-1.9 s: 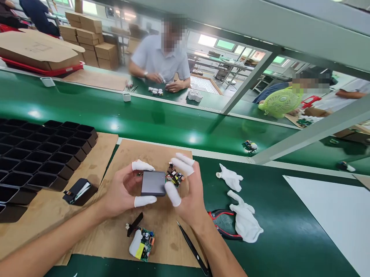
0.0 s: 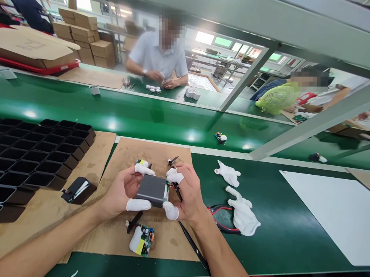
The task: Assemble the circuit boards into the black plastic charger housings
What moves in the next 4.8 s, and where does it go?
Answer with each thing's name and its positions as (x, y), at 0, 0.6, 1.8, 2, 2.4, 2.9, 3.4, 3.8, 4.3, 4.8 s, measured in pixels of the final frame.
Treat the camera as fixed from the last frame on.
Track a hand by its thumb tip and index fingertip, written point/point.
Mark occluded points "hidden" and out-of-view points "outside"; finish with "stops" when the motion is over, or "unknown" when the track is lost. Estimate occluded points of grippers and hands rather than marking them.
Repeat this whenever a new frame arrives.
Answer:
black charger housing: (151, 190) (151, 189) (140, 171) (141, 170) (139, 168) (136, 166) (136, 166) (145, 172) (139, 163) (133, 156)
circuit board with wired black plug cap: (166, 192) (165, 191) (151, 185) (151, 185) (151, 185) (149, 192) (154, 193) (163, 193) stops
left hand: (151, 208)/(151, 177) (149, 211)/(148, 175) (141, 172)/(142, 160) (142, 174)/(141, 160) (140, 172)/(137, 158) (137, 169)/(134, 155) (137, 173)/(133, 154) (143, 183)/(142, 161) (141, 173)/(134, 153) (137, 161)/(130, 148)
right hand: (162, 198)/(167, 186) (159, 199)/(160, 182) (170, 173)/(184, 188) (153, 195)/(176, 210) (146, 190)/(166, 188) (161, 198)/(157, 188) (150, 195)/(158, 191) (162, 196)/(166, 194) (164, 142)/(164, 141) (170, 146)/(177, 148)

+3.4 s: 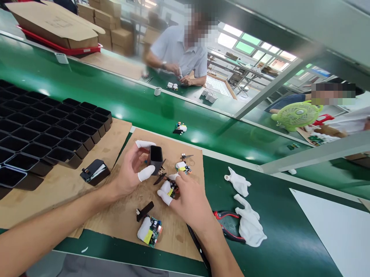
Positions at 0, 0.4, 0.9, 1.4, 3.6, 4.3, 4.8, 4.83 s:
black charger housing: (156, 159) (162, 167) (156, 157) (150, 149) (165, 177) (169, 187) stops
circuit board with wired black plug cap: (169, 189) (179, 191) (175, 189) (175, 189) (175, 189) hidden hidden hidden
circuit board with wired black plug cap: (292, 171) hidden hidden hidden (204, 173) (185, 188) (179, 188) (179, 188)
left hand: (156, 166)/(152, 147) (159, 177)/(161, 155) (156, 167)/(152, 146) (153, 154)/(147, 140) (158, 187)/(164, 162) (165, 199)/(178, 173) (165, 201)/(180, 176) (165, 201)/(180, 176)
right hand: (161, 190)/(169, 187) (174, 193)/(179, 192) (179, 140)/(179, 139) (183, 145)/(191, 149) (214, 169)/(197, 166) (177, 218)/(188, 182) (171, 214)/(183, 190) (171, 214)/(182, 190)

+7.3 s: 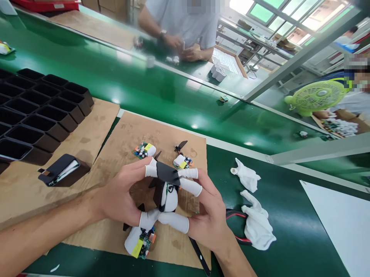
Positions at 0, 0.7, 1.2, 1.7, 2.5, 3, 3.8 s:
black charger housing: (162, 194) (161, 188) (161, 189) (161, 190) (167, 196) (167, 197) (154, 193)
circuit board with wired black plug cap: (169, 197) (168, 189) (168, 188) (166, 188) (171, 197) (171, 197) (172, 193)
left hand: (160, 211)/(173, 185) (162, 208)/(167, 179) (158, 198)/(168, 171) (160, 197)/(165, 172) (160, 201)/(176, 181) (161, 201)/(176, 183) (152, 205)/(167, 182)
right hand: (157, 211)/(167, 181) (167, 207)/(164, 201) (164, 203)/(178, 170) (166, 203)/(175, 194) (177, 194)/(180, 176) (173, 196)/(177, 175) (158, 203)/(167, 177)

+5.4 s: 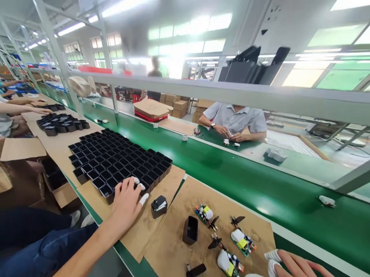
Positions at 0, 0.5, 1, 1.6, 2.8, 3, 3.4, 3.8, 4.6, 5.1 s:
black charger housing: (138, 189) (160, 204) (184, 230) (220, 270) outside outside outside outside outside outside
circuit board with wired black plug cap: hidden hidden hidden (244, 269) outside outside outside outside outside outside
left hand: (140, 193)/(143, 191) (151, 193)/(158, 190) unknown

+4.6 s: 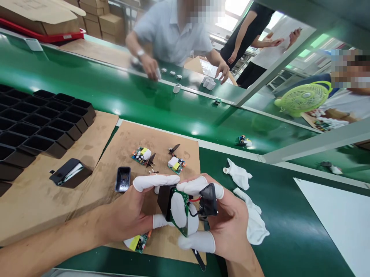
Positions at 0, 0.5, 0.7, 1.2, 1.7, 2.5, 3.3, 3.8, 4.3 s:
black charger housing: (168, 202) (166, 201) (166, 200) (172, 202) (168, 204) (166, 201) (168, 199) (168, 195) (161, 187)
circuit board with wired black plug cap: (181, 210) (178, 208) (177, 208) (200, 214) (183, 213) (177, 208) (174, 203) (173, 199) (168, 186)
left hand: (170, 221)/(170, 179) (168, 220)/(169, 179) (167, 220)/(169, 179) (172, 224)/(169, 179) (172, 227)/(173, 181) (169, 220)/(172, 179) (171, 223)/(170, 176) (173, 216)/(172, 178) (168, 202)/(163, 172)
right hand: (172, 254)/(184, 193) (170, 251)/(183, 193) (167, 251)/(181, 192) (193, 265)/(201, 189) (180, 266)/(187, 191) (166, 246)/(181, 191) (160, 225)/(170, 178) (163, 210)/(172, 171) (156, 227)/(163, 207)

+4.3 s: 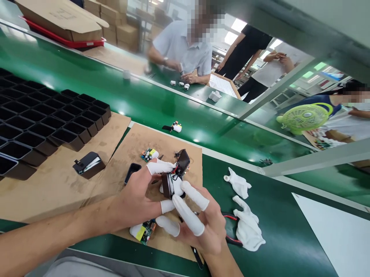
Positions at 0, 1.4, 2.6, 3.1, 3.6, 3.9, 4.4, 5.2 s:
black charger housing: (169, 185) (131, 234) (71, 222) (81, 220) (89, 204) (91, 204) (92, 207) (88, 216)
circuit board with wired black plug cap: (176, 185) hidden (82, 215) (89, 216) (95, 204) (95, 202) (96, 205) (92, 216)
left hand: (175, 199)/(172, 172) (131, 262)/(133, 218) (80, 215)/(76, 202) (90, 221)/(87, 203) (93, 212)/(98, 196) (95, 211)/(96, 198) (93, 217)/(98, 199) (88, 218)/(97, 194)
right hand: (161, 222)/(172, 203) (135, 265)/(145, 222) (86, 218)/(84, 206) (89, 226)/(95, 209) (97, 207)/(83, 213) (88, 218)/(76, 212) (91, 218)/(79, 208) (95, 228)/(90, 228)

